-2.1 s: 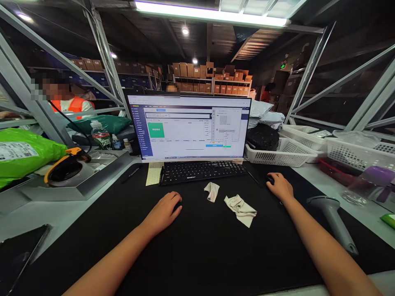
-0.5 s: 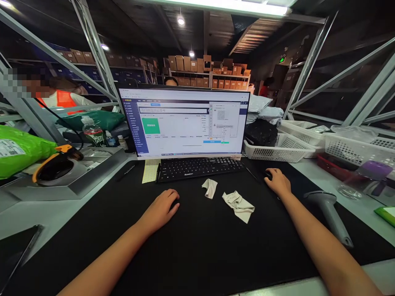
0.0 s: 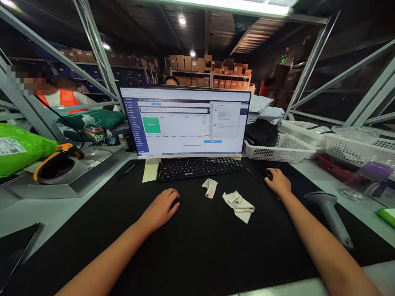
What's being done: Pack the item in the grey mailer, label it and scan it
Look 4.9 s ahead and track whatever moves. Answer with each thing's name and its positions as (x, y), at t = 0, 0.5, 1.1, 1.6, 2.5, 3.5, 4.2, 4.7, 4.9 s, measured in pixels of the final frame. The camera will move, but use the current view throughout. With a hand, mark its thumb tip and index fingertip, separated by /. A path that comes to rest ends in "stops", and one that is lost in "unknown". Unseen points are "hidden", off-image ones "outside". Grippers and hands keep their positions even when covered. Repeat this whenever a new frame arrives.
crumpled white paper scraps: (238, 206) (238, 206) (240, 207) (224, 201) (301, 183) stops
left hand: (178, 202)/(179, 201) (178, 202)/(179, 201) (176, 200)/(178, 196) (186, 177)/(186, 168) (182, 178)/(180, 171) (184, 175)/(185, 171) (182, 175)/(182, 170) stops
right hand: (267, 177)/(267, 170) (266, 176)/(265, 171) (235, 193)/(232, 179) (213, 199)/(198, 190) (294, 171)/(291, 169) (184, 172)/(186, 166) (188, 171)/(190, 166) stops

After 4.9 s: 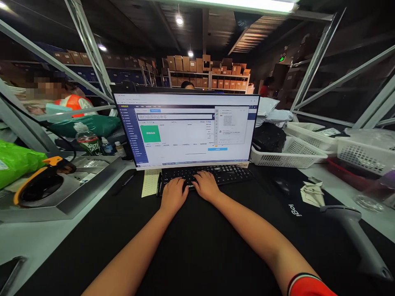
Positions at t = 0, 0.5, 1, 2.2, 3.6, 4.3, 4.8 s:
left hand: (186, 185)/(184, 181) (186, 185)/(185, 181) (186, 186)/(186, 182) (185, 186)/(184, 180) (186, 186)/(184, 183) (185, 186)/(184, 182) (177, 186)/(171, 171)
right hand: (194, 182)/(193, 176) (200, 179)/(196, 177) (209, 174)/(202, 170) (191, 178)/(192, 175) (197, 183)/(191, 184) (196, 182)/(192, 177) (197, 183)/(192, 179)

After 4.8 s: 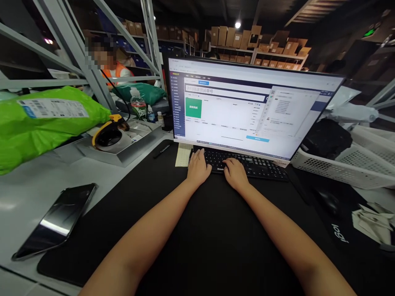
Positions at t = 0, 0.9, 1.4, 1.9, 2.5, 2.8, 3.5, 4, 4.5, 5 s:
left hand: (206, 164)/(203, 149) (205, 163)/(208, 148) (211, 166)/(216, 160) (212, 165)/(213, 161) (213, 165)/(214, 162) (214, 166)/(214, 162) (214, 166)/(214, 163) (213, 167)/(214, 162) (212, 166)/(212, 162) (208, 164)/(208, 157)
right hand: (226, 167)/(222, 162) (241, 166)/(234, 155) (237, 164)/(231, 155) (235, 164)/(232, 155) (228, 165)/(227, 156) (225, 165)/(227, 155) (236, 165)/(229, 166) (245, 164)/(239, 156) (237, 165)/(229, 162) (229, 166)/(223, 162)

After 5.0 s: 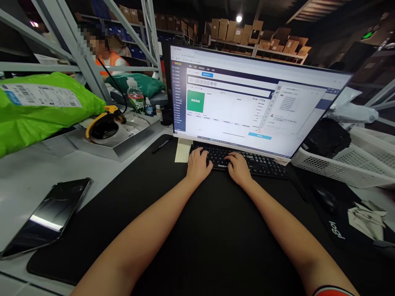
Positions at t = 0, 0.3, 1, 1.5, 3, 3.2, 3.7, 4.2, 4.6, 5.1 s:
left hand: (209, 161)/(208, 154) (211, 161)/(207, 152) (215, 161)/(210, 154) stops
right hand: (230, 163)/(224, 159) (223, 163)/(221, 158) (224, 162)/(223, 157) (222, 163)/(224, 155) (233, 163)/(226, 157) (229, 163)/(223, 158) (226, 162)/(223, 158) stops

